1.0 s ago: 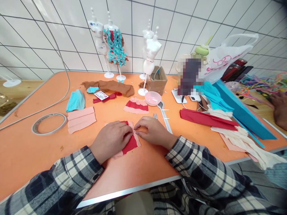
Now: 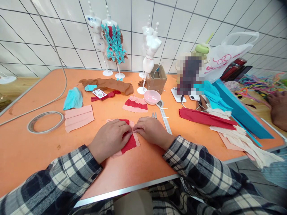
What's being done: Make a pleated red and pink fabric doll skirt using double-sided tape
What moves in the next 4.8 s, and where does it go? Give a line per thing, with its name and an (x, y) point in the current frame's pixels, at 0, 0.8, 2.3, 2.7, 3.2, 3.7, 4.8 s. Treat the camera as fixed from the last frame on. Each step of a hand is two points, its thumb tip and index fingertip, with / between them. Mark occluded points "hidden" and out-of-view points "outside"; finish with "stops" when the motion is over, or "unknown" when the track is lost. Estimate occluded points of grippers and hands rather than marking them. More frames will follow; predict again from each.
right hand: (135, 130)/(134, 131) (136, 127)/(133, 126) (136, 129)/(133, 125) (137, 128)/(135, 127) (137, 128)/(134, 125) (136, 128)/(133, 128) (139, 125)/(135, 124)

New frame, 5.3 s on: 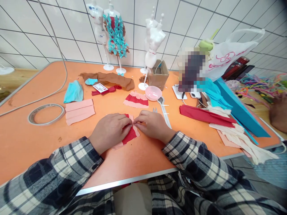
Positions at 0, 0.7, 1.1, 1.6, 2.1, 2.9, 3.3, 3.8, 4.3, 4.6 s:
red and pink pleated fabric piece: (128, 133) (128, 134) (126, 130) (124, 129) (123, 129) (119, 129) (120, 133) (123, 123) (125, 126) (124, 126)
left hand: (130, 125)/(129, 126) (130, 126)/(130, 127) (124, 128)/(120, 129) (115, 131)/(112, 132) (114, 132)/(110, 131) (120, 117)/(117, 110) (127, 122)/(120, 121) (127, 113)/(122, 106) (128, 116)/(124, 115) (128, 116)/(124, 116)
right hand: (136, 124)/(134, 124) (137, 123)/(135, 125) (139, 123)/(137, 124) (138, 123)/(137, 123) (137, 124)/(137, 124) (133, 122)/(134, 122) (132, 122)/(132, 124) (130, 115)/(129, 112) (130, 115)/(129, 113) (131, 116)/(130, 116)

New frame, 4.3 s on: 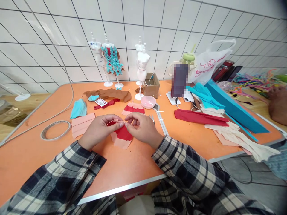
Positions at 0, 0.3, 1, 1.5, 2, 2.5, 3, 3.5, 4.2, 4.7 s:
left hand: (125, 125)/(122, 124) (125, 125)/(123, 125) (126, 127)/(124, 127) (125, 126)/(124, 127) (126, 127)/(125, 131) (124, 121)/(126, 123) (130, 130)/(129, 123) (128, 135)/(129, 126) (120, 137)/(126, 128) (118, 129)/(122, 125)
right hand: (127, 124)/(126, 122) (128, 124)/(127, 125) (127, 126)/(126, 124) (127, 123)/(128, 124) (126, 124)/(126, 124) (129, 120)/(131, 121) (131, 118)/(133, 120) (126, 121)/(127, 119) (131, 112)/(130, 121) (127, 123)/(129, 125)

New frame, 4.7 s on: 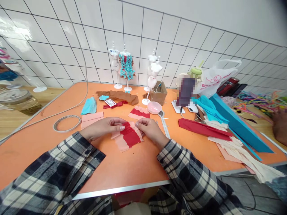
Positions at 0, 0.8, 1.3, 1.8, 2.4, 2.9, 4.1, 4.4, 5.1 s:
red and pink pleated fabric piece: (129, 135) (125, 144) (129, 134) stops
left hand: (126, 129)/(129, 126) (127, 134)/(125, 135) (126, 140)/(126, 142) unknown
right hand: (134, 124)/(136, 127) (135, 138)/(135, 137) (140, 134)/(140, 135) (140, 135)/(139, 136) (140, 134)/(141, 135) (142, 132)/(141, 131) (140, 135)/(139, 135) (142, 138)/(141, 137) (138, 136)/(138, 137)

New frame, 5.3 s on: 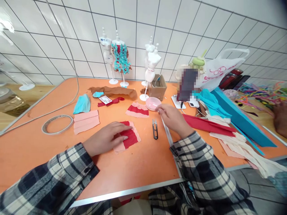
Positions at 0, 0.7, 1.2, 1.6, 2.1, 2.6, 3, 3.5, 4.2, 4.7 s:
red and pink pleated fabric piece: (127, 136) (129, 140) (130, 143) stops
thin white double-sided tape strip: (166, 123) (165, 122) (133, 130) (132, 132) (140, 126) (147, 120) (153, 115) (164, 117) (163, 116) (165, 119)
small white tape piece: hidden hidden hidden hidden hidden hidden (127, 123) (131, 128) (131, 130) (132, 131)
left hand: (126, 136)/(133, 128) (126, 137)/(130, 136) (131, 136)/(133, 132) (127, 133)/(129, 135) (128, 135)/(130, 137) (130, 135)/(131, 139) (129, 128)/(132, 123) (129, 131)/(134, 130) (130, 132)/(134, 131) (130, 133)/(135, 133)
right hand: (159, 112)/(156, 113) (169, 125)/(168, 125) (139, 132)/(137, 132) (135, 132)/(132, 127) (134, 133)/(133, 134) (134, 135)/(128, 135) (155, 114)/(151, 114) (164, 121)/(162, 114) (165, 116)/(164, 119) (166, 119)/(169, 120)

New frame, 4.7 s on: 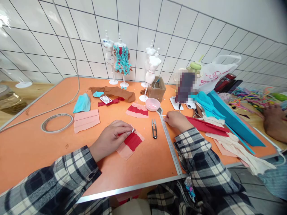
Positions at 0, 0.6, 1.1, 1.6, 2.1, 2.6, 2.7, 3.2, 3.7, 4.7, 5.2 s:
right hand: (165, 119)/(167, 120) (154, 113)/(153, 113) (135, 130)/(133, 130) (133, 129)/(129, 128) (133, 129)/(130, 127) (134, 129)/(133, 129) (134, 129)/(133, 129) (133, 130)/(133, 130) (136, 124)/(139, 124) (164, 82)/(163, 78) (135, 131)/(131, 127)

